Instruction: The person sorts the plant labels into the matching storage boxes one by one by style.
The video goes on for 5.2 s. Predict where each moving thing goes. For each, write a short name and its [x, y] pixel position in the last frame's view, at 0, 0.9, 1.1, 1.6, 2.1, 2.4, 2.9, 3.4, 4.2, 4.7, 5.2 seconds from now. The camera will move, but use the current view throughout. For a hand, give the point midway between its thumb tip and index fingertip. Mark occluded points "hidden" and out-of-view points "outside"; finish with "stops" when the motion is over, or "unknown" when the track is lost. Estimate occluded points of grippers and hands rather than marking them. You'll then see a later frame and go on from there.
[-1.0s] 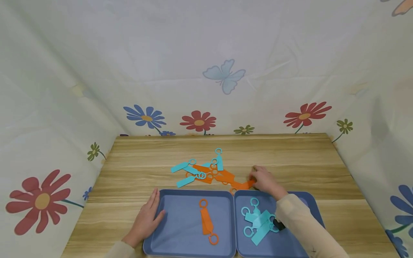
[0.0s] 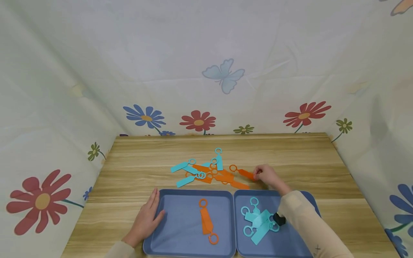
orange plant label: [245, 173] [226, 182] [219, 187] [208, 207] [204, 222] stops
right hand: [249, 175] [229, 182] [225, 186] [215, 203] [210, 213] [210, 214] [211, 213] [210, 211] [227, 179] [238, 183] [240, 183]

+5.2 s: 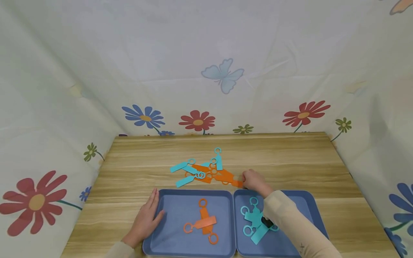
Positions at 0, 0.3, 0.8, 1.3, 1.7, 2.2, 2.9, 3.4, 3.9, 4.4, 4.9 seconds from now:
orange plant label: [237, 184] [237, 184] [238, 184] [242, 181] [241, 172] [232, 174] [212, 198] [205, 215] [204, 219] stops
right hand: [240, 183] [240, 183] [241, 182] [245, 181] [243, 174] [234, 176] [216, 197] [210, 210] [209, 210] stops

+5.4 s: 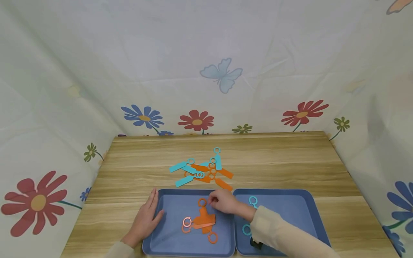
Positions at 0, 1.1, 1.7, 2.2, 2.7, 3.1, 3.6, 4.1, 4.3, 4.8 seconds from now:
orange plant label: [223, 184] [221, 183] [221, 183] [221, 184] [224, 179] [223, 173] [217, 179] [210, 200] [208, 208] [207, 219]
right hand: [207, 201] [221, 182] [221, 187] [223, 185] [226, 178] [225, 174] [219, 179] [212, 197] [211, 204] [211, 213]

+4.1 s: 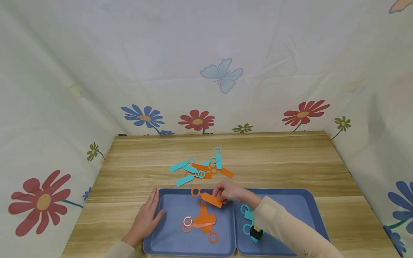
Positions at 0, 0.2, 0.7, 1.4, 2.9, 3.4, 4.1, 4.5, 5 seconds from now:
orange plant label: [210, 199] [208, 207] [208, 219] stops
right hand: [213, 196] [211, 203] [212, 212] [212, 210] [223, 166] [223, 170] [228, 173] stops

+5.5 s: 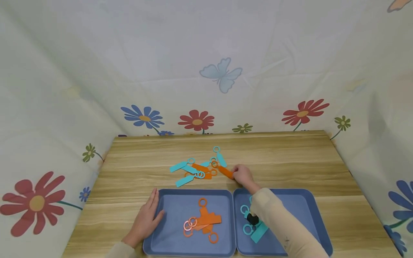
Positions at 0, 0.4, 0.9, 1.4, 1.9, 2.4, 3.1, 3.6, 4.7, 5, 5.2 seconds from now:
orange plant label: [225, 171] [223, 168] [212, 177] [206, 203] [208, 216] stops
right hand: [229, 174] [226, 170] [217, 178] [212, 198] [213, 207] [213, 206] [212, 206] [209, 191] [218, 168] [219, 170] [221, 172]

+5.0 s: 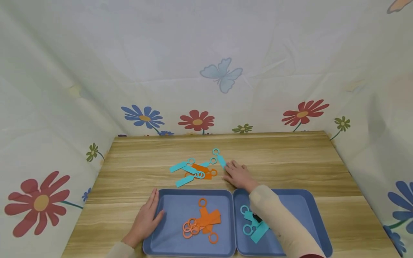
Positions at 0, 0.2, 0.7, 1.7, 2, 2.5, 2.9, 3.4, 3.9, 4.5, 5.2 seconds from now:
turquoise plant label: [221, 161] [222, 163] [228, 169] [229, 170] [229, 171] [229, 172] [227, 178] [227, 169] [229, 176] [243, 199] [253, 212]
right hand: [219, 170] [221, 172] [227, 170] [233, 170] [235, 172] [234, 172] [233, 174] [232, 166] [233, 171] [243, 189] [252, 199]

